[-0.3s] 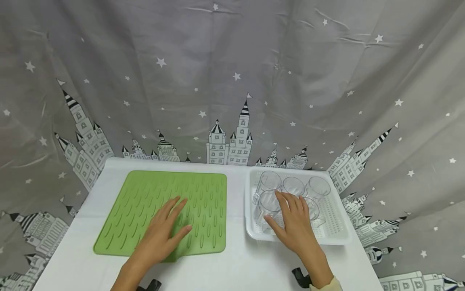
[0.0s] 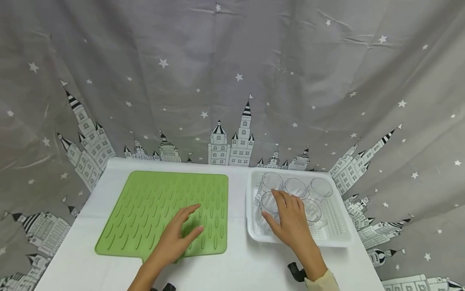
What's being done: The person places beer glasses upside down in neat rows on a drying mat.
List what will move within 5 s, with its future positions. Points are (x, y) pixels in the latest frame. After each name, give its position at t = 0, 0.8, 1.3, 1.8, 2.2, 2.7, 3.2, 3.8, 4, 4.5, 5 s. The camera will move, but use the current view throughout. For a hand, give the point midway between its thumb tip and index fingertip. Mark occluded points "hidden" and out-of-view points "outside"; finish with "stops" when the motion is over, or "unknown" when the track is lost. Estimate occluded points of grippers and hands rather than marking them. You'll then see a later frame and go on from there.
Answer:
clear glass beer mug: (268, 210) (267, 210) (268, 210) (271, 205) (263, 207) (245, 212) (236, 217) (233, 219) stops
left hand: (194, 214) (215, 220) (217, 219) (220, 217) (223, 217) (226, 218) (225, 221) (226, 224) (224, 225) (218, 227) (213, 225)
right hand: (259, 201) (257, 201) (259, 199) (260, 194) (251, 195) (233, 202) (222, 209) (222, 211) (223, 210) (232, 208) (241, 205)

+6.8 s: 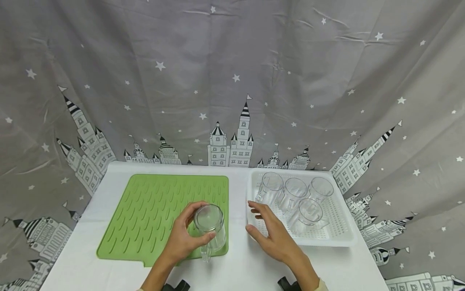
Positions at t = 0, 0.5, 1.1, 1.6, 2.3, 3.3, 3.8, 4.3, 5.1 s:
clear glass beer mug: (211, 226) (209, 226) (205, 226) (204, 226) (202, 225) (161, 209) (148, 194) (141, 181) (138, 178)
left hand: (204, 218) (202, 217) (199, 217) (198, 217) (196, 217) (153, 200) (138, 185) (130, 173) (128, 170)
right hand: (239, 213) (270, 204) (295, 203) stops

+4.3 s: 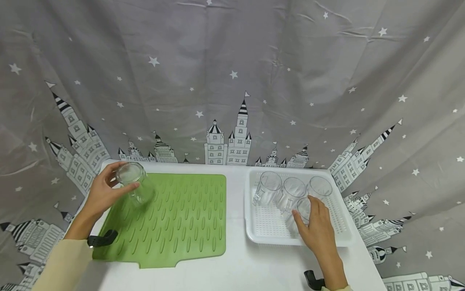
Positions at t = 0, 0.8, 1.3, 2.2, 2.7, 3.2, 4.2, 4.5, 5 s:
clear glass beer mug: (136, 181) (132, 178) (131, 176) stops
left hand: (124, 173) (122, 169) (120, 165) (117, 163) (115, 164) (110, 168) (151, 214) (162, 219) (168, 217)

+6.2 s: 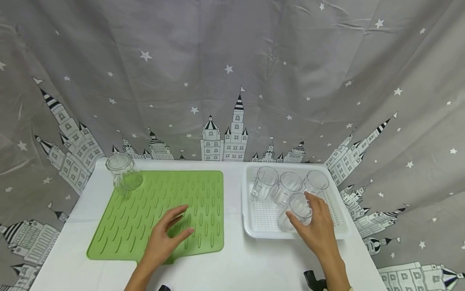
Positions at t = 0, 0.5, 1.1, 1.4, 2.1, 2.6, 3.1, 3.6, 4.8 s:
clear glass beer mug: (295, 213) (283, 212) (265, 208) (260, 207) (234, 212) (219, 222) (218, 223) (219, 219) (202, 225)
left hand: (182, 217) (190, 217) (198, 220) (201, 220) (210, 221) (212, 226) (211, 227) (205, 225) (194, 217)
right hand: (288, 203) (274, 202) (254, 198) (248, 197) (220, 204) (205, 215) (206, 215) (218, 206) (231, 207)

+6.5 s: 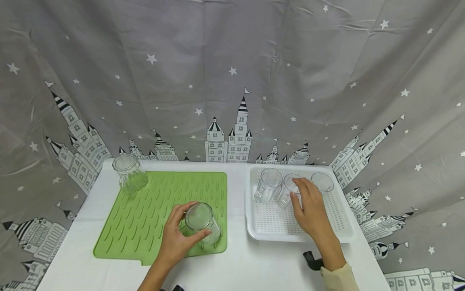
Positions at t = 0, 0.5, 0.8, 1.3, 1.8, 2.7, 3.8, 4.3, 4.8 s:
clear glass beer mug: (203, 224) (200, 222) (200, 220) (197, 216) (189, 204) (166, 175) (168, 172) stops
left hand: (196, 215) (194, 213) (195, 211) (191, 208) (182, 193) (158, 166) (160, 163) (161, 165) (161, 172)
right hand: (284, 186) (304, 177) (306, 175) (304, 176) stops

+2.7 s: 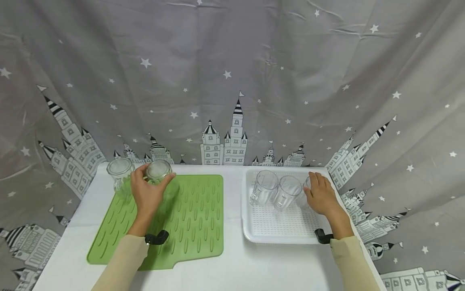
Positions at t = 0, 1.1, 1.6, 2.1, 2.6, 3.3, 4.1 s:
left hand: (154, 169) (156, 166) (156, 168) (156, 175) (153, 192) (125, 217) (109, 227)

